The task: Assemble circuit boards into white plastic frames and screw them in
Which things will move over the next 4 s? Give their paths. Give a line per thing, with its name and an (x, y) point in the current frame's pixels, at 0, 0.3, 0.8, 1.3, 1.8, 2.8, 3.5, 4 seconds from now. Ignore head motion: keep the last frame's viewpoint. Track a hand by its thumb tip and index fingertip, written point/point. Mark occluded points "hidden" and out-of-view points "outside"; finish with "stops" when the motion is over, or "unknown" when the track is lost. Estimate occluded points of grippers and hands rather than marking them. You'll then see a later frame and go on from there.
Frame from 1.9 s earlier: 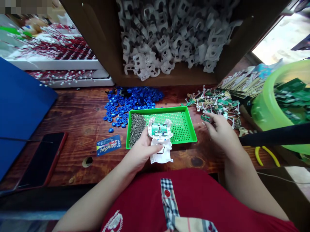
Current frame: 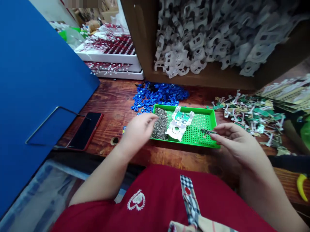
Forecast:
white plastic frame with green circuit board: (180, 124) (180, 124) (180, 124) (180, 124) (180, 123) (181, 128) (180, 128) (185, 128)
small blue plastic button: (124, 128) (136, 119) (163, 128) (186, 141) (182, 126) (181, 132) (178, 136) (184, 131)
left hand: (155, 120)/(157, 118) (137, 121)/(136, 118) (166, 131)/(169, 125) (184, 143)/(186, 135) (175, 124)/(169, 124) (185, 145)/(180, 125) (183, 139)/(180, 125) (190, 136)/(191, 132)
right hand: (211, 136)/(214, 130) (204, 131)/(208, 129) (211, 127)/(213, 122) (191, 148)/(184, 137) (183, 130)/(182, 125) (181, 142)/(177, 135) (188, 148)/(184, 139) (208, 126)/(211, 125)

